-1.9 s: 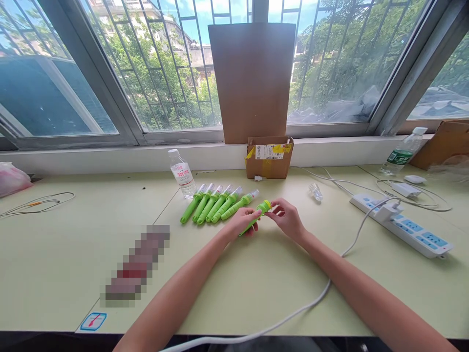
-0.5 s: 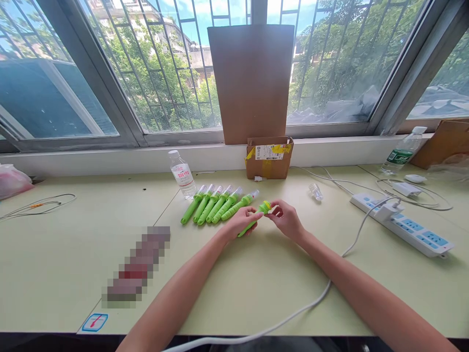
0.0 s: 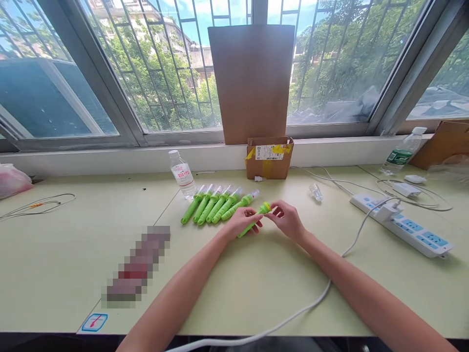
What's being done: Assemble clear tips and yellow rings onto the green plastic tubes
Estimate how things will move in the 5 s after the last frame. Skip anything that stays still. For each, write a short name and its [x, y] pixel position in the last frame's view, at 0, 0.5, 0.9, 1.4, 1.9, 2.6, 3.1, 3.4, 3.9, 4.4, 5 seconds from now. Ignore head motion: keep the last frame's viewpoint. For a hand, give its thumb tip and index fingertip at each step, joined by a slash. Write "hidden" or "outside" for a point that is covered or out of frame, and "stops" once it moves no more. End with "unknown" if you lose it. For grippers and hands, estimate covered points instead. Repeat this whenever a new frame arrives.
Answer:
left hand: [264, 214]/[260, 220] [262, 211]/[263, 220] [265, 219]/[257, 218] [262, 213]/[260, 220] [264, 220]/[257, 211] [264, 216]/[259, 215] [263, 212]/[258, 217] stops

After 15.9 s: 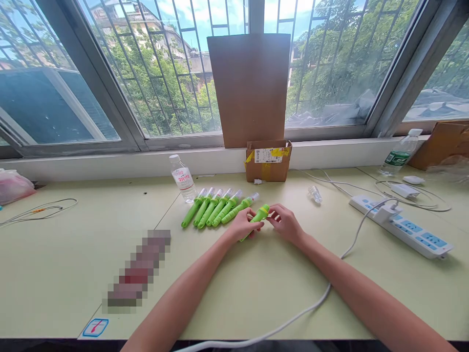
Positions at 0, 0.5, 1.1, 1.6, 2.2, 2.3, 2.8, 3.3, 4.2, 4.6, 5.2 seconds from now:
left hand: [267, 224]/[258, 220] [264, 215]/[262, 225] [266, 217]/[262, 223] [262, 213]/[260, 219] [265, 215]/[264, 223] [264, 214]/[264, 222] [260, 211]/[262, 223] [256, 206]/[260, 218] [267, 221]/[261, 226] [263, 224]/[260, 221] [264, 224]/[258, 223]
right hand: [267, 217]/[267, 215] [267, 216]/[268, 215] [268, 216]/[268, 213] [266, 218]/[267, 213] [268, 218]/[267, 212] [268, 217]/[267, 212] [268, 218]/[266, 211] [268, 218]/[267, 220] [272, 217]/[270, 218] [275, 219]/[273, 216] [277, 210]/[272, 211]

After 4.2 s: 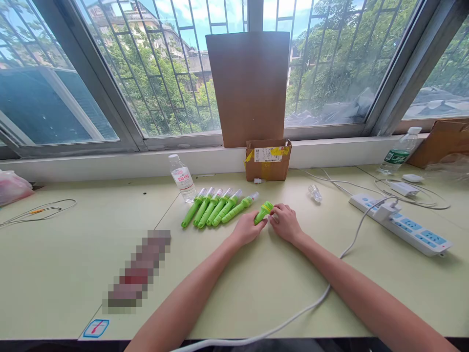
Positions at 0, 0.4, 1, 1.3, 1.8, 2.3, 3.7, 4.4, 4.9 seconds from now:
clear plastic tip: [257, 181] [257, 181] [257, 181] [257, 181] [257, 181] [256, 182] [285, 212] [286, 218] [291, 213]
right hand: [272, 216]/[270, 217] [275, 218]/[273, 215] [277, 209]/[272, 211] [271, 200]/[268, 198] [265, 192]/[261, 182] [260, 189]/[256, 182] [286, 216]/[282, 212] [284, 215]/[284, 225] [301, 199]/[301, 193]

